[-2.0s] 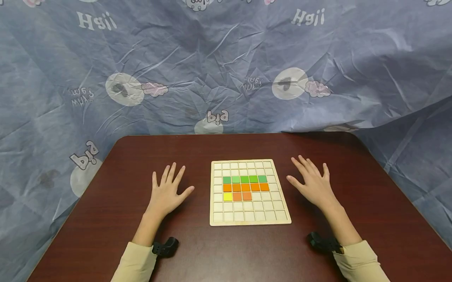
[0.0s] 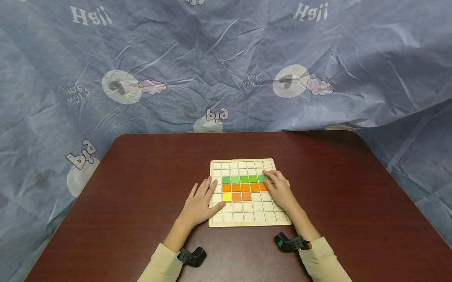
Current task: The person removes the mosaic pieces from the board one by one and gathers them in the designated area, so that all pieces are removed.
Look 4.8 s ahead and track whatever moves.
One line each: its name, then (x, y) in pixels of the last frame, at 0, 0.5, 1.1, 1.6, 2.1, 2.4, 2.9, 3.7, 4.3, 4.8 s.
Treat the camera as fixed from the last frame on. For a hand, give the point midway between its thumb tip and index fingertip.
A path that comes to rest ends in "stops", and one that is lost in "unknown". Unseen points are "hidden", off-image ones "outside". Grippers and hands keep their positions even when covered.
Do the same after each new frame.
mint green square tile: (262, 179) (262, 179) (262, 179) (262, 179) (263, 178) (263, 180) (270, 177) (287, 177) stops
right hand: (268, 176) (267, 178) (267, 178) (267, 177) (268, 177) (269, 179) (274, 175) (289, 176) stops

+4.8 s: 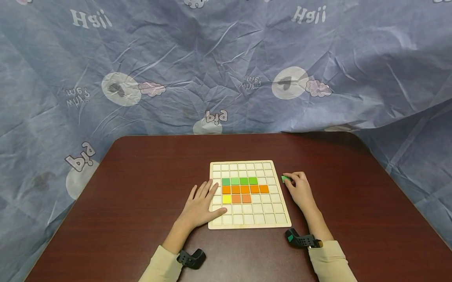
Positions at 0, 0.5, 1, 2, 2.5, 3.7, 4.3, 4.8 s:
lime green square tile: (253, 181) (253, 181) (253, 181) (253, 181) (253, 180) (253, 182) (260, 179) (281, 174)
right hand: (289, 177) (290, 175) (282, 172) (259, 179) (260, 179) (260, 181) (267, 178) (287, 172)

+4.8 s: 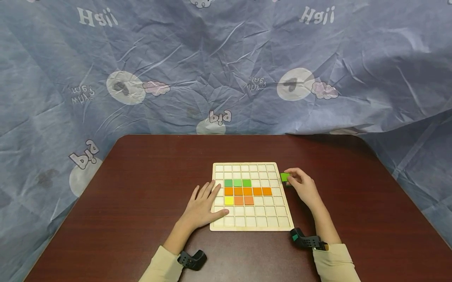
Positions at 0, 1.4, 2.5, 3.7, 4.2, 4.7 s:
lime green square tile: (285, 177) (301, 180) stops
right hand: (291, 175) (305, 179) (305, 175) (254, 183) (250, 180) (251, 182)

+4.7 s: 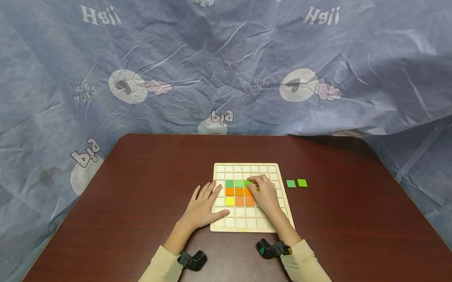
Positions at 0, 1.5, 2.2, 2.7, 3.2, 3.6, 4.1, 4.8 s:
lime green square tile: (248, 183) (249, 183) (252, 183) (273, 173) (313, 174) (316, 180) (315, 181) (312, 182)
right hand: (252, 183) (253, 182) (256, 180) (279, 171) (319, 171) (321, 178) stops

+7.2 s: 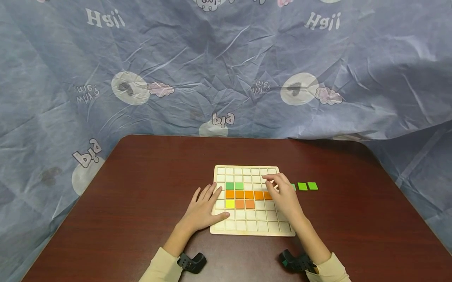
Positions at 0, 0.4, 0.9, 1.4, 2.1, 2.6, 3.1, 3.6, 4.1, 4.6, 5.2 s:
pale green square tile: (239, 186) (239, 186) (239, 186) (239, 186) (238, 186) (238, 186) (240, 187) (241, 183) (244, 179) (264, 179) (296, 178)
right hand: (269, 180) (259, 177) (246, 179) (243, 184) (242, 186) (243, 185) (243, 186) (244, 182) (247, 179) (268, 178) (301, 175)

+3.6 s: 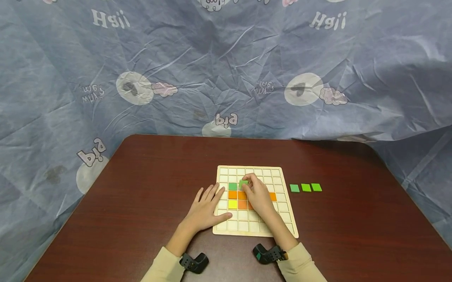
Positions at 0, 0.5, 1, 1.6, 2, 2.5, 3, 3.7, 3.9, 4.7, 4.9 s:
pale green square tile: (244, 183) (247, 180) (268, 180) (300, 179) (325, 181) (330, 185) stops
right hand: (247, 183) (250, 180) (271, 179) (305, 176) (330, 179) (335, 184) (335, 184) (333, 185) (334, 185) (337, 183) (337, 183)

